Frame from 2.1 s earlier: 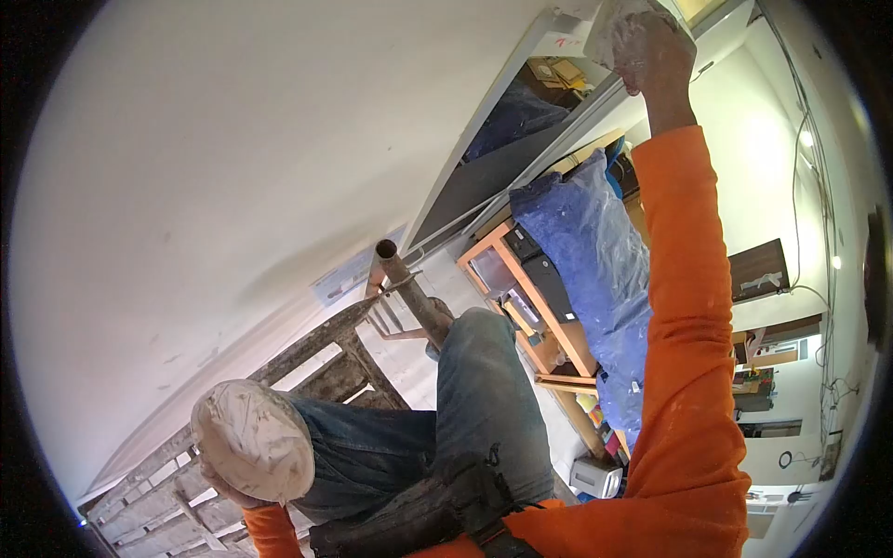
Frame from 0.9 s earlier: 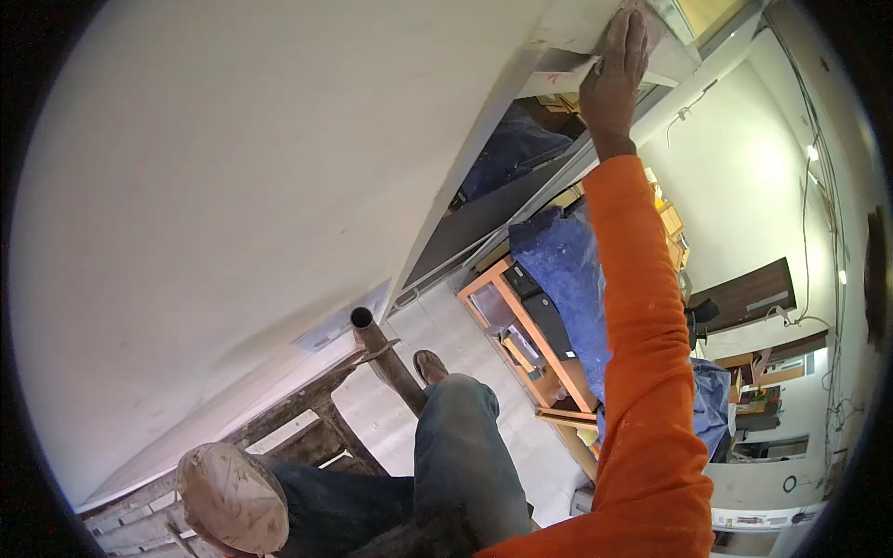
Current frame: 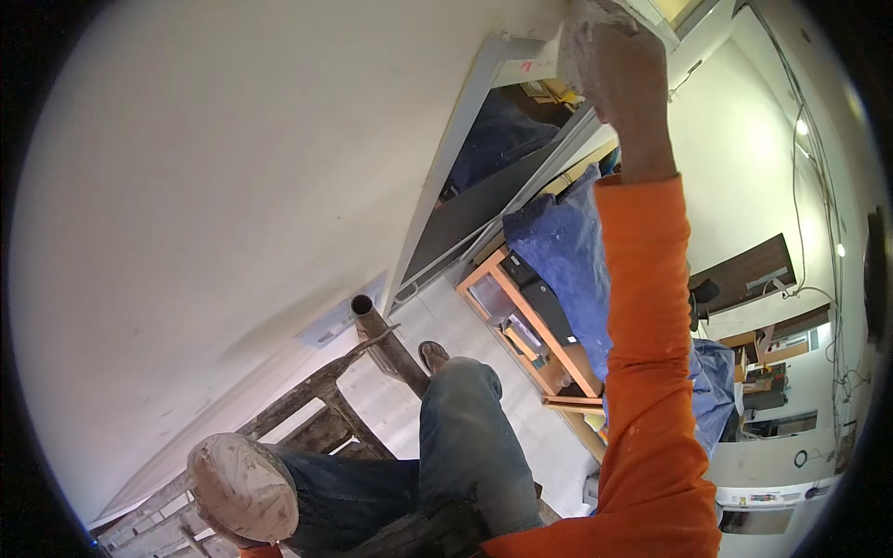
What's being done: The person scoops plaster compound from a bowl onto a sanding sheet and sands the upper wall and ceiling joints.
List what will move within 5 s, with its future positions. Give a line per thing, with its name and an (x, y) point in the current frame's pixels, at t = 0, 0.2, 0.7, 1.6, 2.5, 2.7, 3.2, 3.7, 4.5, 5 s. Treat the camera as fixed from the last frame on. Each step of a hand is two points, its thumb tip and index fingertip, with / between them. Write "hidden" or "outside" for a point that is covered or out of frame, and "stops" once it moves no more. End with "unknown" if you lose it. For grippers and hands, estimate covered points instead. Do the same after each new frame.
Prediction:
bowl of plaster compound: hidden hidden hidden hidden (265, 494) (290, 509) outside outside (275, 529) (278, 501)
plaster-covered red sanding sheet: (586, 45) (530, 52) (606, 22) (605, 47) (385, 465) (330, 499) (290, 504) (378, 520) (402, 443) (544, 25)
right hand: (587, 17)/(565, 16) (583, 66)/(562, 38) (590, 28)/(585, 17) (608, 40)/(604, 36) (391, 466)/(361, 444) (371, 511)/(336, 485) (307, 518)/(319, 493) (343, 521)/(338, 513) (441, 443)/(429, 443) (520, 79)/(541, 31)

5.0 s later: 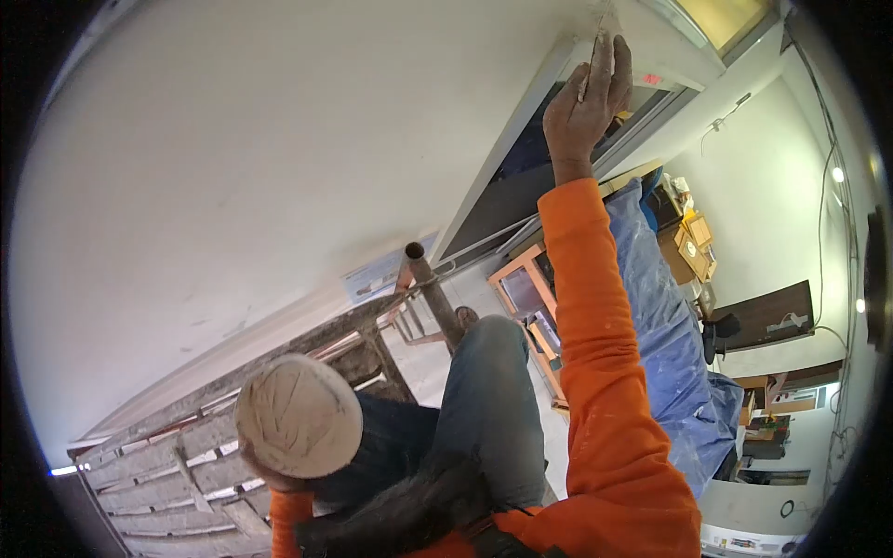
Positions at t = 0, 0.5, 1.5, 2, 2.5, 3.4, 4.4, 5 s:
plaster-covered red sanding sheet: (604, 35) (597, 8) (612, 25) (619, 34) (629, 39) hidden (591, 54) (644, 66)
left hand: (240, 438)/(248, 403) (246, 445)/(250, 418) (246, 439)/(252, 410) (246, 444)/(252, 412) (248, 444)/(246, 419) (249, 446)/(256, 420) (265, 451)/(258, 429) (250, 457)/(249, 437)
right hand: (585, 69)/(602, 38) (576, 39)/outside (536, 43)/(520, 32) (598, 36)/(623, 9) (612, 47)/(603, 5) (587, 24)/outside (593, 39)/(596, 28) (646, 66)/(651, 56)

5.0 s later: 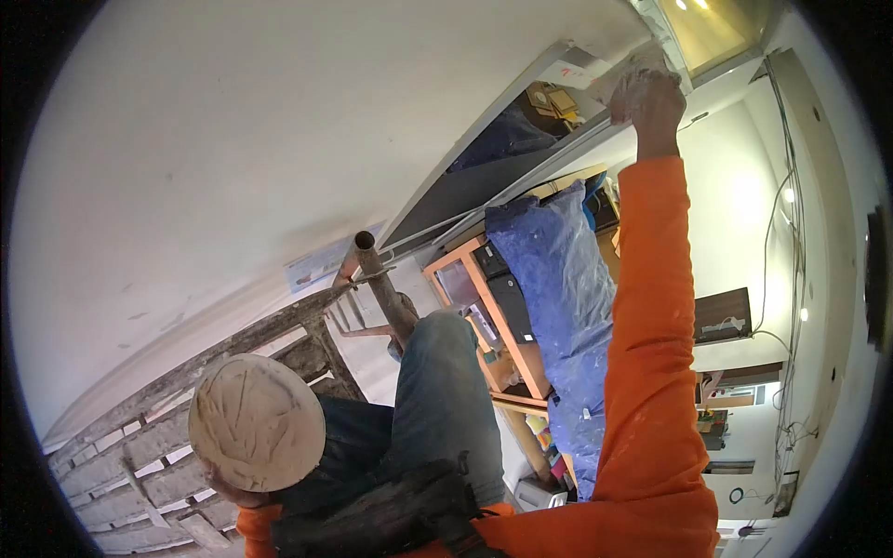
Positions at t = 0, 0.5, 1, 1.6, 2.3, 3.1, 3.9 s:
plaster-covered red sanding sheet: (631, 81) (633, 93) (620, 76) (591, 118) outside (550, 7) hidden
left hand: (202, 471)/(197, 446) (207, 462)/(201, 437) (214, 465)/(210, 436) (201, 461)/(205, 422) (204, 456)/(209, 421) (200, 451)/(201, 409) (202, 455)/(199, 409)
right hand: (632, 81)/(639, 73) (632, 99)/(639, 100) (631, 69)/(630, 66) (598, 118)/(598, 114) (515, 36)/outside (494, 23)/(503, 9) (697, 37)/(680, 5)

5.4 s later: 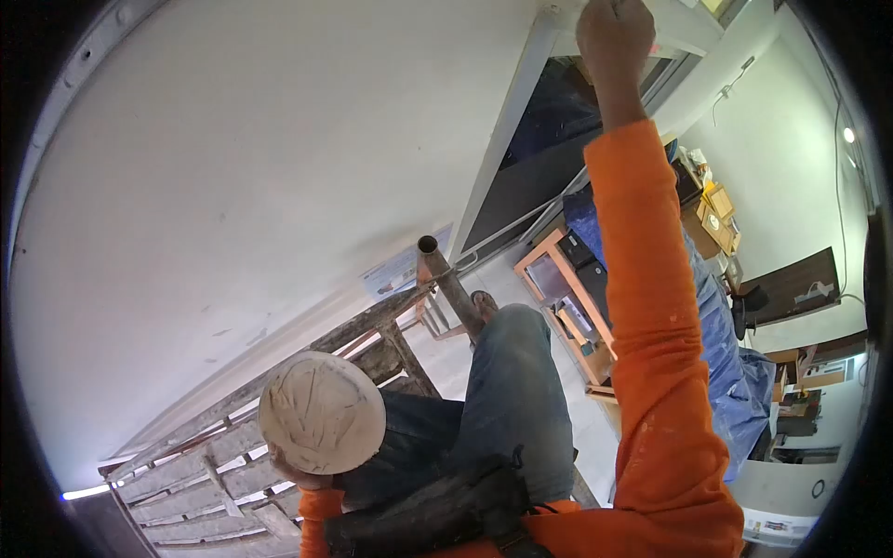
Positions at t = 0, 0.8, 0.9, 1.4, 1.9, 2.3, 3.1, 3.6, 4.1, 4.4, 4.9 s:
plaster-covered red sanding sheet: (615, 7) (603, 11) (582, 26) (626, 26) (528, 52) outside (623, 20) (377, 42) (557, 13) (291, 63) outside
left hand: (269, 445)/(278, 412) (271, 448)/(278, 418) (277, 453)/(280, 425) (274, 450)/(280, 426) (271, 452)/(280, 424) (276, 454)/(280, 429) (278, 458)/(285, 432) (284, 458)/(291, 431) (282, 457)/(297, 424) (276, 455)/(290, 420) (268, 455)/(284, 418)
right hand: outside (612, 9)/outside (604, 16)/(601, 0) (632, 10)/(633, 7) (547, 11)/(542, 6) outside (625, 31)/(637, 19) (382, 30)/(389, 11) (549, 10)/(554, 2) (298, 73)/(307, 53) (429, 62)/(398, 9)

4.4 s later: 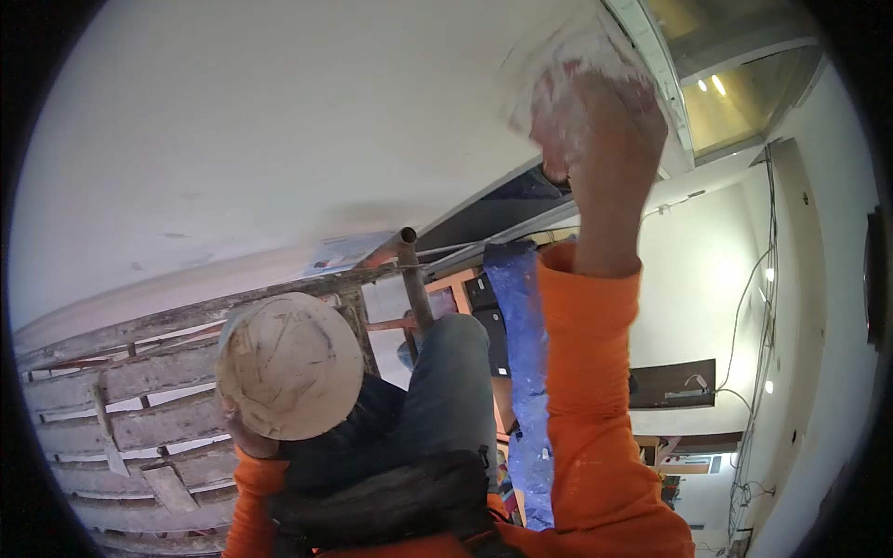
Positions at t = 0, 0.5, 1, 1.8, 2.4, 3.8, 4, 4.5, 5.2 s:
plaster-covered red sanding sheet: (575, 86) (616, 93) (597, 35) (538, 168) (567, 65) (589, 92) (527, 89) (618, 80) (559, 122)
left hand: (221, 405)/(235, 366) (221, 402)/(237, 361) (229, 411)/(236, 381) (227, 396)/(236, 348) (229, 391)/(242, 344) (228, 393)/(238, 349) (227, 398)/(236, 354) (224, 408)/(233, 372) (219, 410)/(231, 384)
right hand: (580, 99)/(585, 91) (595, 134)/(613, 103) (556, 65)/(583, 35) (566, 198)/(569, 166) (533, 90)/(562, 58) (583, 87)/(588, 79) (541, 87)/(528, 90) (581, 102)/(610, 75) (567, 152)/(573, 115)

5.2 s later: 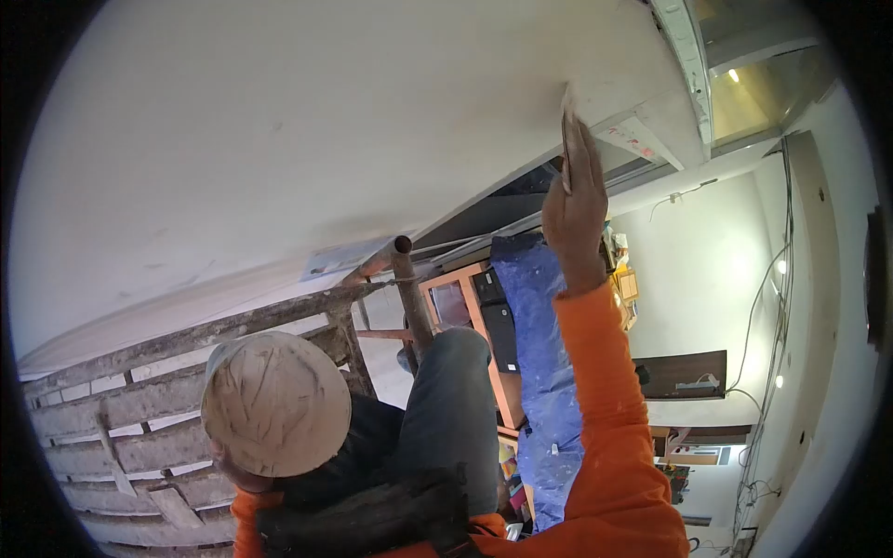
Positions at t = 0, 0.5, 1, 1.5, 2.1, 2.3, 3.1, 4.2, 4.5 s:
plaster-covered red sanding sheet: (568, 123) (645, 108) (609, 113) (616, 31) (617, 101) (587, 44) (624, 123) (630, 105) (651, 84)
left hand: (212, 441)/(222, 412) (210, 442)/(221, 404) (213, 442)/(222, 401) (212, 438)/(218, 397) (208, 438)/(217, 398) (208, 440)/(210, 398) (207, 442)/(215, 402) (203, 439)/(212, 399) (216, 441)/(221, 412)
right hand: (578, 160)/(585, 114) (636, 105)/(641, 101) (624, 129)/(614, 99) (590, 51)/(585, 31) (619, 77)/(628, 87) (579, 75)/(558, 76) (634, 133)/(629, 114) (633, 133)/(643, 91) (610, 126)/(645, 90)

